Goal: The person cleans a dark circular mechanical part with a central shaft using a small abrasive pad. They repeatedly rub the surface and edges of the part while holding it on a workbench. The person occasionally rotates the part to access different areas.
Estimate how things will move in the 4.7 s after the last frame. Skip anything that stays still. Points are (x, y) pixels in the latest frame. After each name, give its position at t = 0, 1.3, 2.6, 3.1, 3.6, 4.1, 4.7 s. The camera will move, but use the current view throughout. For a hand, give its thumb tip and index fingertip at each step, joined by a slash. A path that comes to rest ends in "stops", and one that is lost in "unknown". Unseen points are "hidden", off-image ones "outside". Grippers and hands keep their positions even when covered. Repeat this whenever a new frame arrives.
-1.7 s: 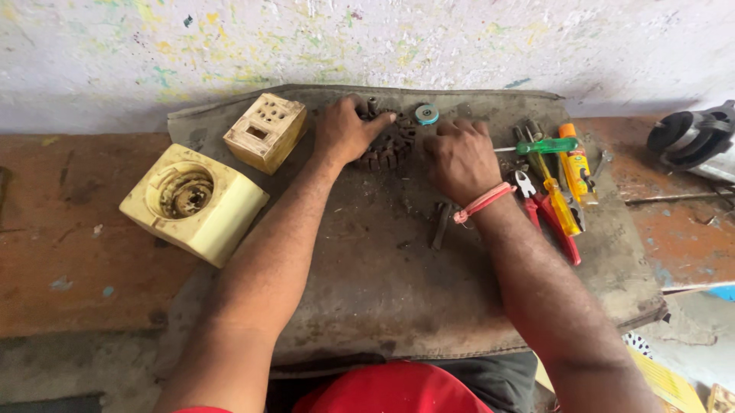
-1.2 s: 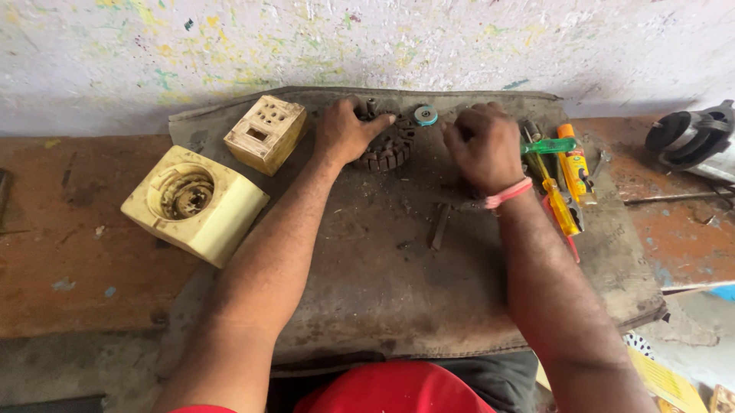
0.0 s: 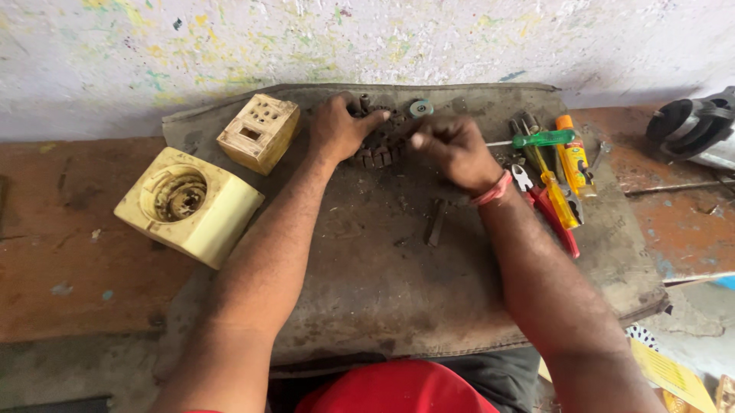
left hand: (388, 115)/(359, 117) (390, 116)/(362, 117) (391, 116)/(360, 118) (390, 116)/(364, 113) (394, 112)/(354, 97) (389, 117)/(359, 118) (394, 113)/(355, 96)
right hand: (412, 138)/(418, 151) (421, 146)/(423, 137) (411, 133)/(417, 139) (432, 107)/(429, 113) (408, 154)/(418, 146) (405, 135)/(416, 140) (411, 170)/(420, 173)

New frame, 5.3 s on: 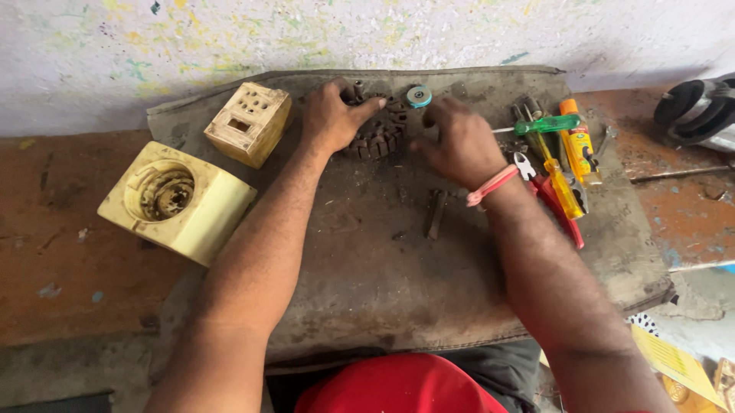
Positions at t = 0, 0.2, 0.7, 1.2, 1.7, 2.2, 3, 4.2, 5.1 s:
left hand: (381, 104)/(355, 105) (384, 105)/(354, 105) (381, 105)/(354, 108) (384, 105)/(358, 104) (385, 105)/(356, 108) (385, 103)/(352, 104) (388, 95)/(346, 49) (432, 141)/(429, 126) (407, 156)/(404, 115)
right hand: (416, 142)/(428, 123) (416, 143)/(422, 143) (404, 135)/(417, 134) (425, 130)/(434, 125) (388, 149)/(398, 152) (418, 131)/(426, 128) (464, 107)/(471, 106) (527, 98)/(537, 87) (403, 156)/(408, 124)

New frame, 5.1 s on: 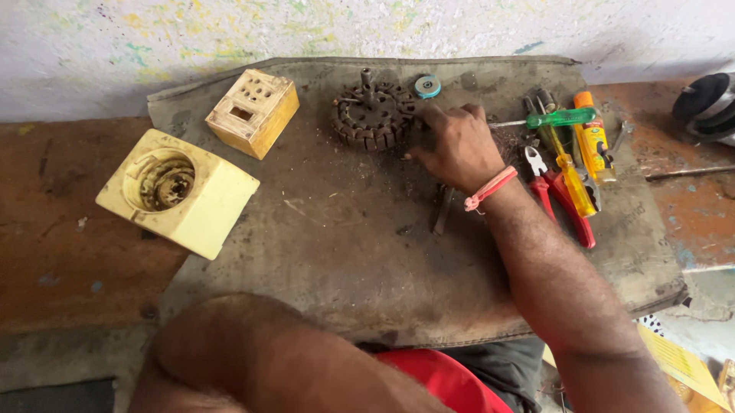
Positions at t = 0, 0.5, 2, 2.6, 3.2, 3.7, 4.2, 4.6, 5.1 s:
left hand: (421, 152)/(418, 108) (399, 80)/(377, 42) (387, 99)/(375, 93) (389, 98)/(373, 94) (389, 100)/(363, 81) (367, 79)/(363, 75) (367, 82)/(359, 78) (377, 71)/(361, 82) (401, 93)/(359, 70)
right hand: (413, 150)/(419, 117) (416, 136)/(423, 134) (411, 150)/(427, 129) (429, 128)/(434, 128) (423, 146)/(422, 135) (419, 134)/(421, 119) (419, 127)/(420, 128) (420, 144)/(418, 149) (436, 137)/(436, 122)

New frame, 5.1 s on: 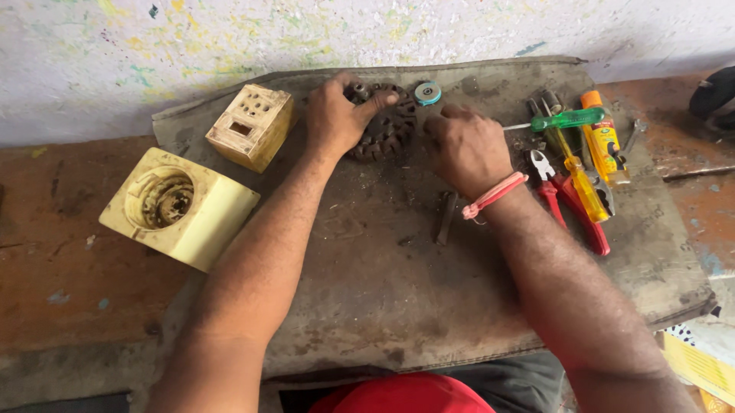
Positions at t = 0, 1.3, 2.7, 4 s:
left hand: (394, 100)/(354, 79) (388, 103)/(357, 87) (398, 102)/(362, 83) (391, 100)/(364, 99)
right hand: (431, 144)/(430, 128) (441, 131)/(448, 129) (410, 179)/(414, 174) (427, 151)/(446, 132)

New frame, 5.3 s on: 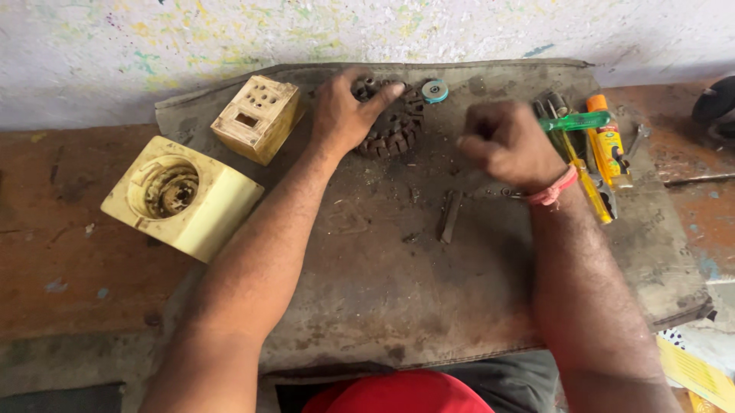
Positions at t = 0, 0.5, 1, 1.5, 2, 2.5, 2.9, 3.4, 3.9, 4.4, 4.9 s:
left hand: (402, 91)/(371, 72) (450, 162)/(458, 126) (487, 170)/(475, 97) (439, 121)/(431, 94) (428, 112)/(422, 115) (465, 147)/(456, 89) (449, 142)/(434, 135) (444, 149)/(445, 144) (427, 115)/(422, 117) (450, 144)/(451, 112) (448, 128)/(443, 98)
right hand: (467, 143)/(475, 144) (530, 107)/(527, 117) (517, 156)/(462, 152) (497, 190)/(433, 116) (462, 187)/(425, 97) (473, 134)/(430, 130) (497, 121)/(435, 126) (510, 122)/(448, 139) (484, 120)/(449, 106) (480, 162)/(437, 143) (463, 148)/(445, 122)

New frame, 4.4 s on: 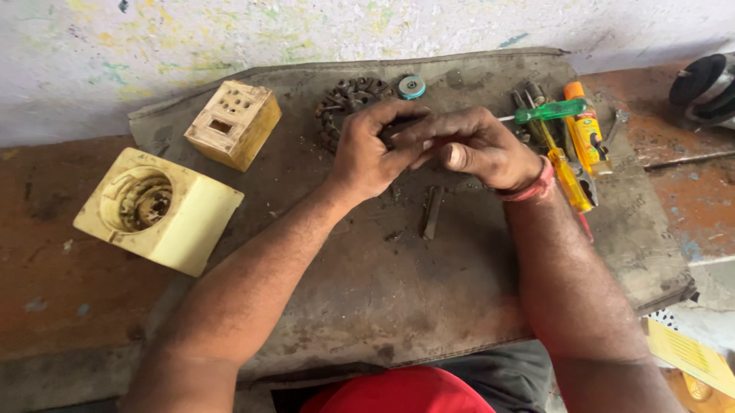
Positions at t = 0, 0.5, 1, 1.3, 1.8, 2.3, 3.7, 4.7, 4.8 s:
dark round slotted motor stator with central shaft: (355, 114) (355, 114) (355, 114) (355, 114) (355, 114) (355, 114) (367, 117) stops
left hand: (424, 141)/(424, 109) (422, 125)/(414, 95) (424, 139)/(417, 123) (424, 148)/(410, 130) (414, 139)/(411, 134) (434, 205)/(444, 165) (363, 89)/(348, 90) (369, 88)/(349, 98) (368, 87)/(352, 95)
right hand: (451, 158)/(410, 140) (435, 145)/(417, 119) (455, 142)/(417, 127) (430, 159)/(416, 142) (485, 85)/(480, 97) (518, 74)/(526, 92) (400, 136)/(408, 111) (398, 151)/(413, 141) (401, 146)/(415, 136)

